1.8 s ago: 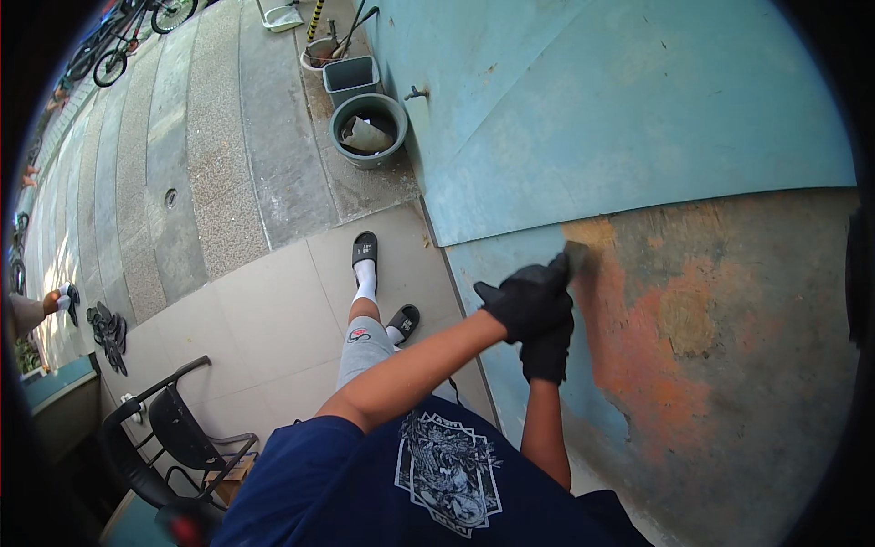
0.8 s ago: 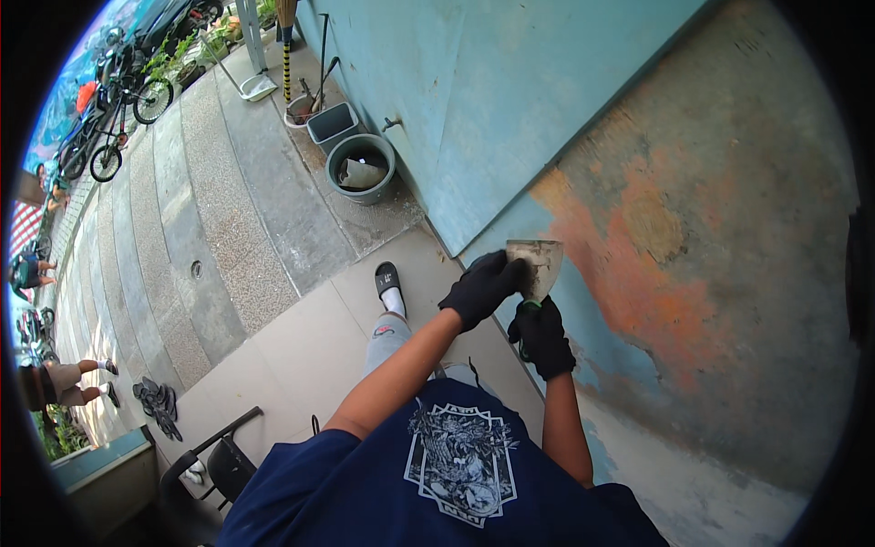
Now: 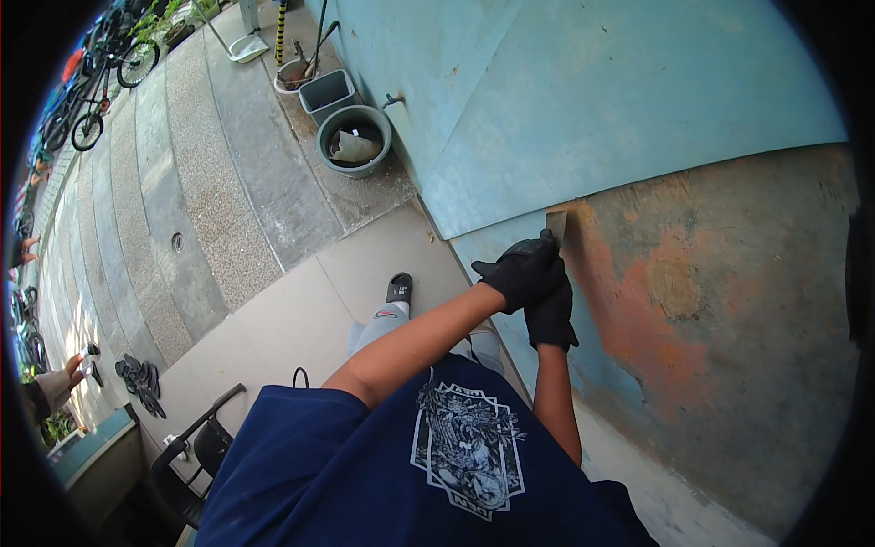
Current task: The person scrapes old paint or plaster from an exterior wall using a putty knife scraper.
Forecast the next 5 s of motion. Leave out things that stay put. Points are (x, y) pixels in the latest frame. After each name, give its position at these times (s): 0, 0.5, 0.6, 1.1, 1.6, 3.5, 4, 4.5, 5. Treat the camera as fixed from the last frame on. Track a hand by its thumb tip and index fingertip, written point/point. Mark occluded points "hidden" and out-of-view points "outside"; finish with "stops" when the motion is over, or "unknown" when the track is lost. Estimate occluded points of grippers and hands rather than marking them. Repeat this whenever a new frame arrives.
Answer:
putty knife with green and black handle: (554, 235) (556, 229) (555, 228) (556, 235) (555, 232) (567, 240) (566, 236) (567, 239) (578, 269)
left hand: (560, 263)/(555, 238) (556, 261)/(552, 238) (555, 260)/(552, 237) (557, 264)/(554, 239) (554, 261)/(551, 238) (581, 280)/(570, 248) (573, 274)/(564, 247) (571, 268)/(565, 244) (569, 291)/(568, 260)
right hand: (529, 276)/(543, 255) (527, 270)/(540, 248) (528, 273)/(540, 251) (526, 271)/(541, 247) (521, 269)/(537, 249) (552, 303)/(560, 278) (545, 296)/(555, 272) (545, 291)/(554, 268) (541, 304)/(558, 279)

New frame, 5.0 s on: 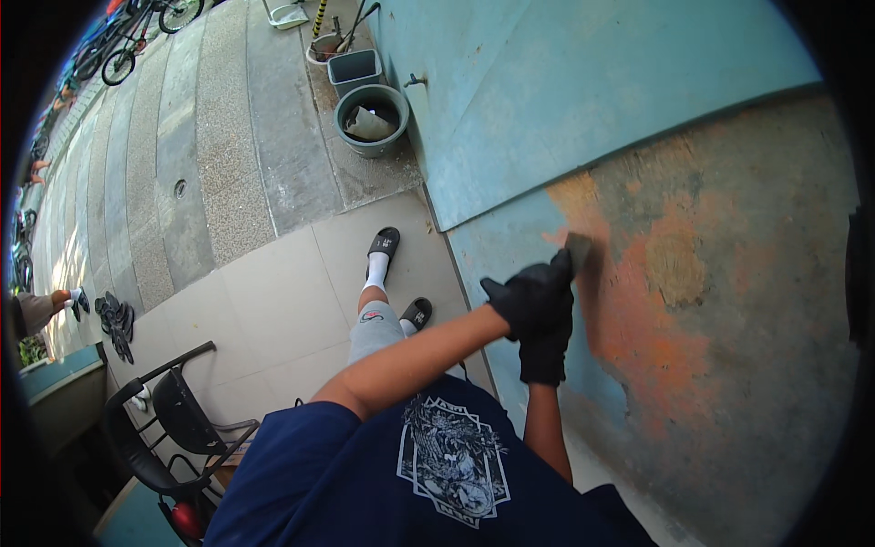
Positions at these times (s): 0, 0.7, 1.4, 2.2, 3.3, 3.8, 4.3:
putty knife with green and black handle: (574, 257) (582, 260) (570, 233) (581, 250) (578, 238) (576, 228) (576, 238)
left hand: (562, 279)/(565, 247) (569, 286)/(571, 250) (568, 273)/(567, 237) (570, 277)/(570, 243) (571, 270)/(567, 238) stops

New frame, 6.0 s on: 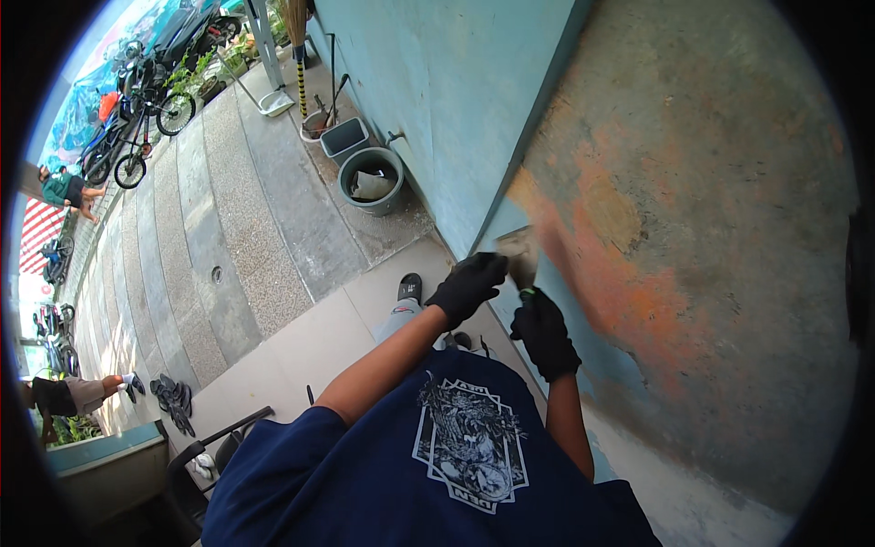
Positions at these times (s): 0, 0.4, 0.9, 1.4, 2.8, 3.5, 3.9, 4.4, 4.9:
putty knife with green and black handle: (521, 267) (533, 233) (550, 248) (543, 236) (545, 238) (531, 245) (517, 246) (500, 257) (493, 255)
left hand: (507, 267)/(503, 259) (543, 266)/(533, 236) (550, 286)/(549, 245) (543, 269)/(539, 233) (538, 268)/(535, 231) (536, 262)/(536, 244) (512, 234)/(516, 233) (508, 240)/(512, 241) (492, 256)/(518, 230)
right hand: (520, 306)/(519, 289) (529, 284)/(533, 264) (519, 296)/(534, 279) (518, 282)/(533, 263) (521, 277)/(525, 265) (525, 295)/(534, 277) (515, 275)/(516, 277) (516, 249)/(509, 256) (523, 227)/(520, 232)

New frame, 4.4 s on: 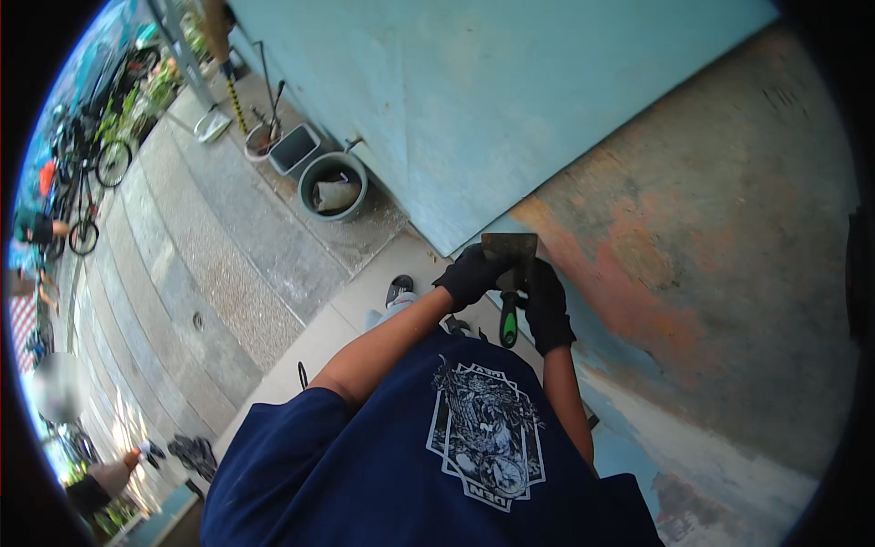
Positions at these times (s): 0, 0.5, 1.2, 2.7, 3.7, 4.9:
putty knife with green and black handle: (510, 276) (500, 272) (497, 271) (498, 277) (560, 260) (551, 259)
left hand: (515, 259)/(516, 254) (499, 273)/(522, 242) (488, 275)/(513, 246) (496, 271)/(513, 242) (561, 279)/(542, 241) (548, 281)/(536, 237)
right hand: (527, 268)/(517, 273) (526, 240)/(521, 241) (525, 237)/(519, 244) (525, 240)/(516, 247) (531, 302)/(547, 273) (516, 293)/(538, 273)

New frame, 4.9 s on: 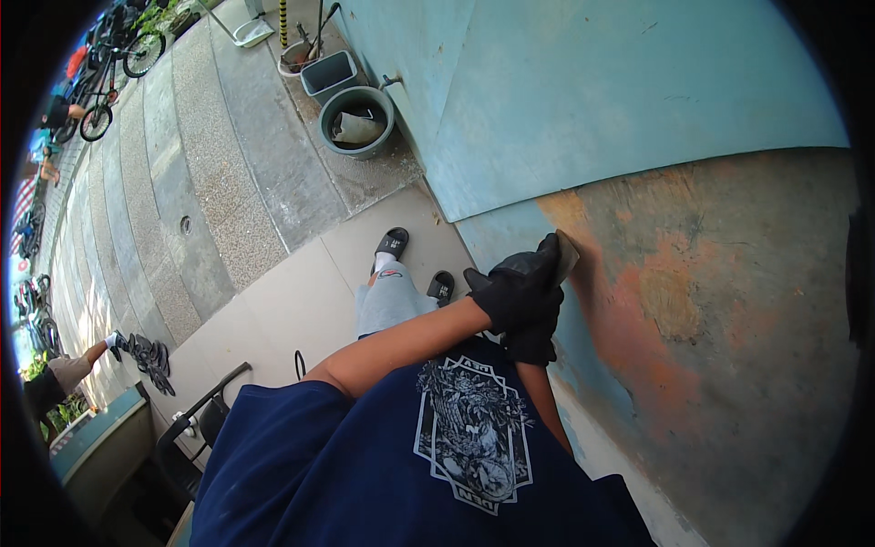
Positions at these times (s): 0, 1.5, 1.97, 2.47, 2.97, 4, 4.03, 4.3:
putty knife with green and black handle: (563, 261) (553, 244) (554, 245) (559, 264) (556, 258) (549, 239) (545, 243) (540, 226)
left hand: (554, 283)/(556, 234) (549, 271)/(547, 219) (546, 268)/(544, 220) (548, 288)/(549, 239) (551, 277)/(546, 230) (542, 272)/(539, 222) (543, 271)/(538, 222) (541, 251)/(533, 208)
right hand: (515, 284)/(544, 270) (508, 267)/(527, 263) (510, 268)/(527, 263) (513, 278)/(527, 274) (515, 281)/(530, 273) (507, 265)/(523, 264) (506, 265)/(523, 264) (501, 252)/(517, 248)

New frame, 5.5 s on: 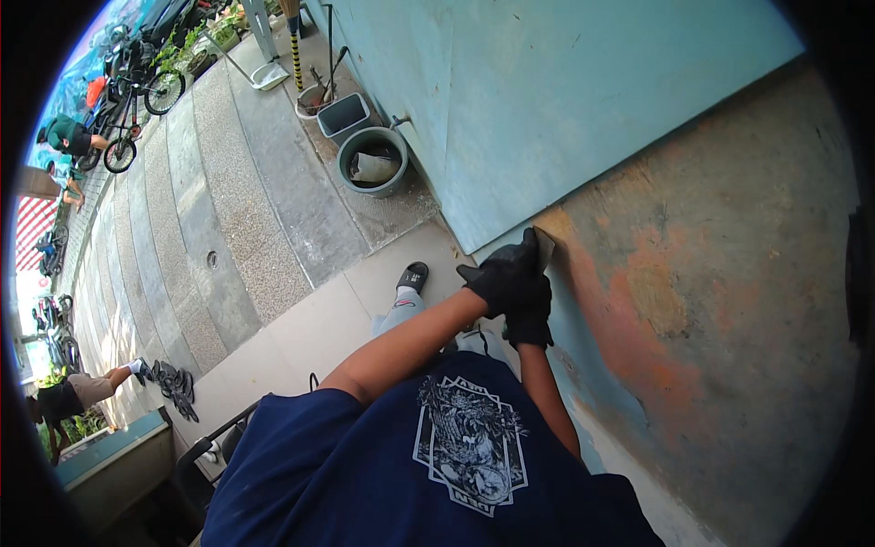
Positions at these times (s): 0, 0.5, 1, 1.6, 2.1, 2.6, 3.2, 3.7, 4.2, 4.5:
putty knife with green and black handle: (544, 253) (545, 252) (542, 240) (537, 236) (538, 238) (537, 236) (531, 239) (543, 248) (534, 323) (566, 276)
left hand: (540, 273)/(531, 231) (540, 269)/(530, 232) (542, 269)/(530, 235) (535, 257)/(527, 235) (536, 260)/(532, 233) (537, 263)/(530, 242) (534, 259)/(530, 232) (543, 267)/(531, 227) (531, 294)/(532, 294) (567, 305)/(556, 269)
right hand: (506, 277)/(520, 275) (501, 273)/(522, 252) (511, 271)/(521, 265) (501, 263)/(513, 260) (504, 263)/(510, 259) (504, 266)/(509, 261) (501, 262)/(511, 255) (510, 266)/(524, 252) (522, 346)/(518, 335) (532, 306)/(547, 288)

